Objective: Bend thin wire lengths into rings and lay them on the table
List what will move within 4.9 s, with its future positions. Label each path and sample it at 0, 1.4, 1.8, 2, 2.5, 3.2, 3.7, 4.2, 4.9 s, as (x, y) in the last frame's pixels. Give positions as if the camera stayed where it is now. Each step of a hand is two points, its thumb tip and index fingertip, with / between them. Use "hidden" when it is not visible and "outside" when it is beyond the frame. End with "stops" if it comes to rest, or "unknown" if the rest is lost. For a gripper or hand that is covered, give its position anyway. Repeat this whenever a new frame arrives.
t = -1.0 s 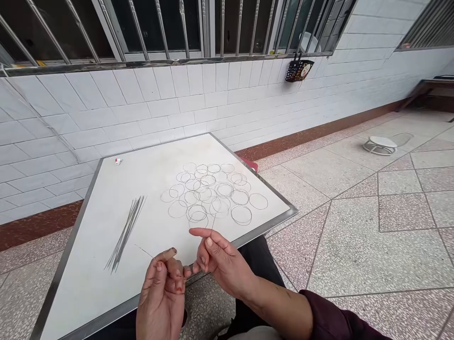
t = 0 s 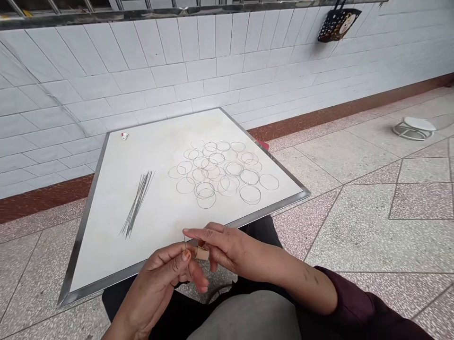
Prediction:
thin metal wire length: (201, 268) (207, 272) (209, 270) (212, 270) (216, 269) (223, 278) (225, 281) (221, 276) (203, 262)
left hand: (192, 248)/(207, 259) (195, 252)/(205, 271) (199, 251)/(207, 266) (200, 254)/(208, 265) (204, 259)/(213, 261) (213, 265)/(218, 265) (214, 272)/(218, 273) (208, 268)/(210, 274) (189, 269)/(192, 285)
right hand: (211, 253)/(185, 233) (215, 258)/(191, 247) (209, 251)/(197, 250) (207, 250)/(198, 251) (206, 252)/(203, 258) (212, 256)/(207, 263) (212, 262)/(210, 270) (211, 257)/(205, 262) (206, 242)/(205, 244)

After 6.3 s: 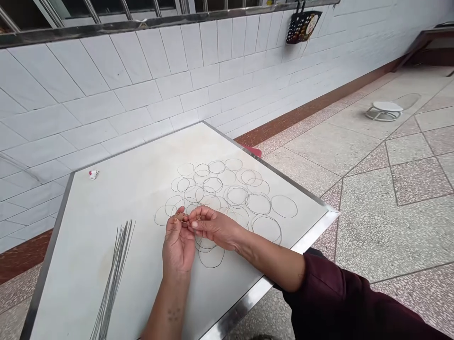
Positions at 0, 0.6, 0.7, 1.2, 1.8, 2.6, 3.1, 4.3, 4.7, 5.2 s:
left hand: (179, 217)/(178, 219) (180, 221)/(182, 220) (180, 221)/(182, 222) (180, 223)/(180, 224) (178, 223)/(176, 226) (176, 224)/(173, 227) (177, 224)/(175, 227) (178, 225)/(175, 228) (182, 226)/(178, 230) (187, 223)/(191, 226)
right hand: (193, 224)/(193, 219) (189, 227)/(189, 225) (190, 227)/(191, 226) (189, 226)/(195, 226) (193, 220)/(198, 223) (196, 218)/(197, 219) (202, 207)/(203, 216) (200, 213)/(203, 215) (201, 213)/(204, 213) (204, 207)/(200, 202)

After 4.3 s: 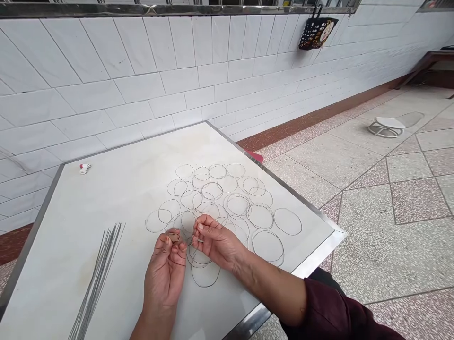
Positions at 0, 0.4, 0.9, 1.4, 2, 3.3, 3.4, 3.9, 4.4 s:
thin metal wire length: (184, 228) (185, 228) (189, 228) (199, 242) (198, 245) (191, 234) (189, 234) (192, 238) (198, 242)
left hand: (172, 237)/(168, 240) (176, 239)/(171, 243) (182, 235)/(185, 238) (195, 242)/(200, 247) (193, 244)/(194, 250) (174, 231)/(189, 235) (177, 232)/(188, 236) (180, 234)/(185, 242) (186, 236)/(192, 247)
right hand: (198, 226)/(200, 226) (199, 225)/(202, 225) (203, 217)/(198, 210) (196, 239)/(193, 242) (197, 236)/(194, 242) (205, 227)/(201, 228) (203, 229)/(201, 231) (203, 225)/(200, 229) (200, 232)/(192, 231)

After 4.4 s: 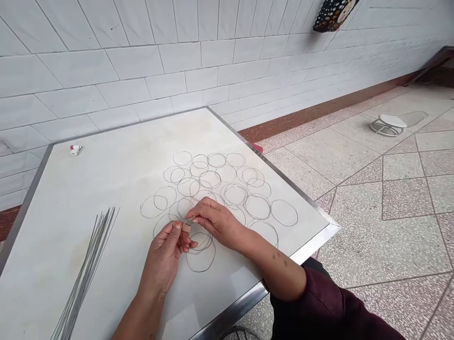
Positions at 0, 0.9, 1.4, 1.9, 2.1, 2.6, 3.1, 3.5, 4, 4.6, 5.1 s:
thin metal wire length: (193, 230) (196, 233) (201, 241) (201, 236) (200, 235) (201, 235) (200, 234) (201, 233) (201, 236) (201, 232) (187, 221)
left hand: (181, 223)/(186, 234) (184, 224)/(190, 228) (193, 235)/(193, 219) (193, 239)/(189, 212) (194, 240)/(189, 212) (195, 242)/(188, 213) (194, 242)/(187, 215) (196, 242)/(189, 217) (198, 243)/(195, 221) (194, 235)/(189, 216) (179, 234)/(168, 214)
right hand: (195, 220)/(187, 218) (196, 227)/(192, 227) (195, 232)/(192, 234) (195, 231)/(191, 234) (196, 230)/(192, 235) (196, 228)/(190, 237) (199, 227)/(189, 234) (197, 224)/(192, 231) unknown

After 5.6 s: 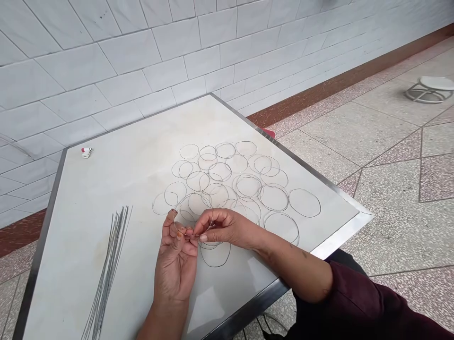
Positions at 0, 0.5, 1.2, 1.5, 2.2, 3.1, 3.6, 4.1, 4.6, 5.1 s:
thin metal wire length: (193, 217) (192, 216) (195, 215) (195, 214) (193, 215) (194, 220) (195, 224) (201, 220) (202, 225) (201, 231)
left hand: (184, 231)/(171, 212) (186, 232)/(175, 214) (183, 229)/(170, 216) (183, 226)/(169, 215) (186, 222)/(180, 216) (180, 223)/(191, 205) (182, 223)/(194, 212) (191, 226)/(199, 218) (192, 227)/(202, 231) (189, 225)/(189, 234)
right hand: (200, 242)/(196, 234) (200, 238)/(200, 235) (196, 234)/(200, 232) (195, 232)/(198, 228) (206, 207)/(204, 209) (206, 210)/(198, 209) (207, 212)/(198, 211) (210, 208)/(201, 206) (208, 212)/(197, 212) (204, 270)/(196, 192)

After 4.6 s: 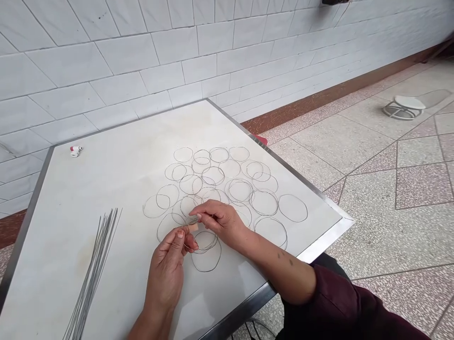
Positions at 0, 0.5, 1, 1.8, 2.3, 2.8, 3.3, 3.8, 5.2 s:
thin metal wire length: (194, 230) (192, 235) (190, 228) (193, 229) (195, 229) (196, 229) (194, 226) (193, 223) (201, 237)
left hand: (183, 231)/(193, 235) (181, 229)/(180, 238) (176, 228)/(176, 240) (180, 232)/(182, 240) (181, 236)/(185, 249) (184, 234)/(187, 244) (182, 233)/(183, 238) (183, 233)/(185, 239) (197, 238)/(203, 245)
right hand: (200, 216)/(190, 216) (194, 275)/(189, 196) (192, 252)/(189, 201) (192, 257)/(187, 205) (195, 255)/(186, 208) (196, 253)/(186, 210) (194, 258)/(191, 195) (206, 206)/(203, 217) (195, 238)/(191, 239)

